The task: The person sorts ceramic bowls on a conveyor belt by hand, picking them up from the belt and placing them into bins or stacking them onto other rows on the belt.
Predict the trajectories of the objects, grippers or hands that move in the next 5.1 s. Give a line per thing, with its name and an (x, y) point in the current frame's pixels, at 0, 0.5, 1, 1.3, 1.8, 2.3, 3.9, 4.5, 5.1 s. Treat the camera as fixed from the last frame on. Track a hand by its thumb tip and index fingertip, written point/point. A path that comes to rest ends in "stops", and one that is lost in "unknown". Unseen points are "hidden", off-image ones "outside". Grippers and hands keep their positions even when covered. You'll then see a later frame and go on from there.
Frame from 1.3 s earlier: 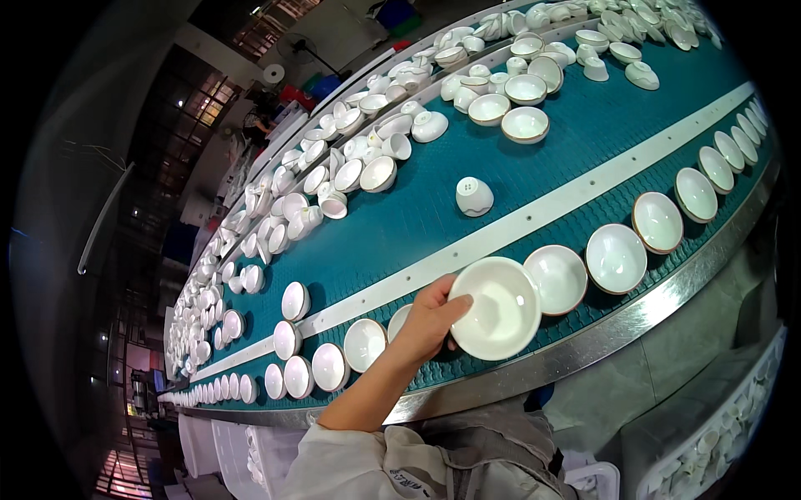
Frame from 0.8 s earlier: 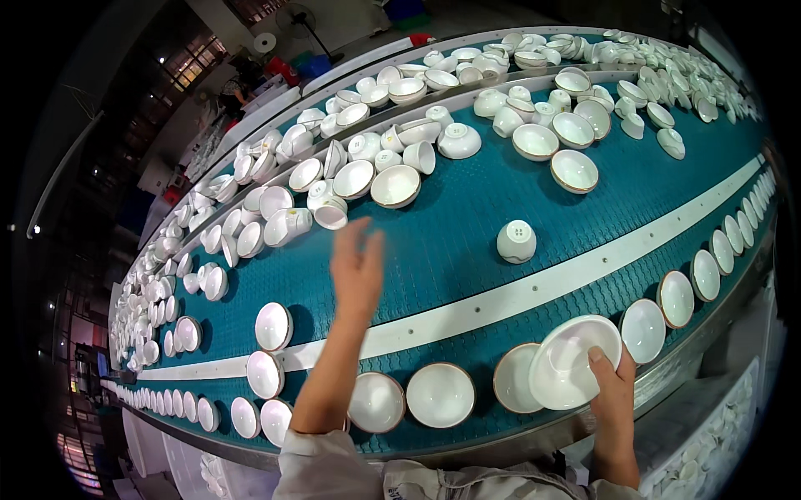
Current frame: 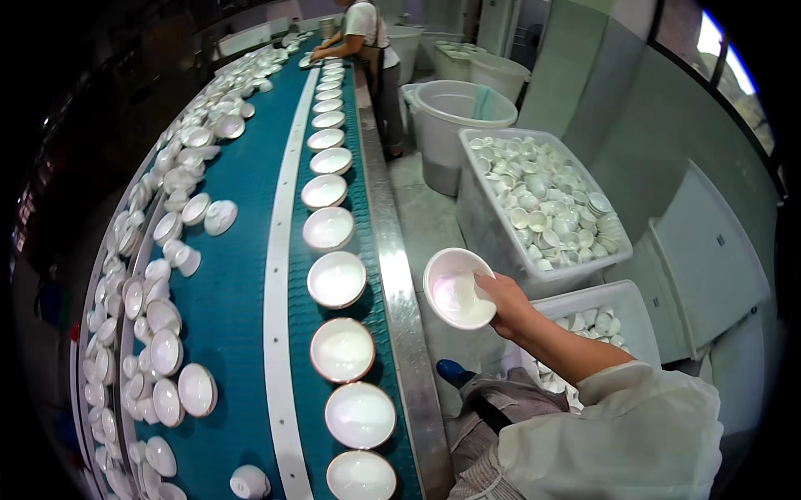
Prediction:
wide-rimmed white bowl: (459, 289) (589, 249) (619, 178) (619, 178) hidden hidden hidden hidden hidden
stack of small white cups: hidden hidden (466, 194) (532, 212) (550, 222) hidden hidden hidden hidden
left hand: outside (224, 312)/(206, 326) (464, 182)/(457, 190) (517, 188)/(513, 196) (502, 160)/(498, 161) (279, 190)/(272, 193) outside outside outside
right hand: (478, 273)/(465, 275) (590, 258)/(589, 263) (553, 195)/(542, 195) (537, 211)/(520, 204) (555, 218)/(553, 212) (491, 136)/(490, 138) unknown

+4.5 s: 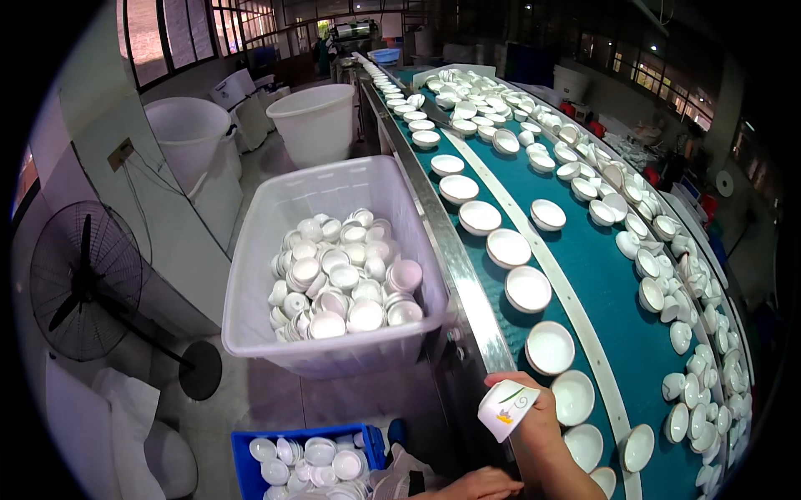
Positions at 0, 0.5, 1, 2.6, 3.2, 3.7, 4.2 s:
small white bowl with yellow flower: (507, 409) (434, 346) (277, 308) (316, 201) (307, 213) (309, 229) (317, 231)
white ceramic bowl: hidden hidden hidden hidden (391, 91) (412, 89) (449, 105)
left hand: (514, 486)/(524, 474) (357, 393)/(361, 396) (206, 387)/(211, 390) (281, 146)/(284, 148) (395, 95)/(397, 90) (416, 89)/(419, 82) (443, 115)/(452, 107)
right hand: (504, 401)/(496, 389) (441, 341)/(434, 331) (274, 302)/(278, 295) (319, 200)/(321, 203) (308, 215)/(311, 215) (311, 230)/(308, 241) (316, 234)/(319, 243)

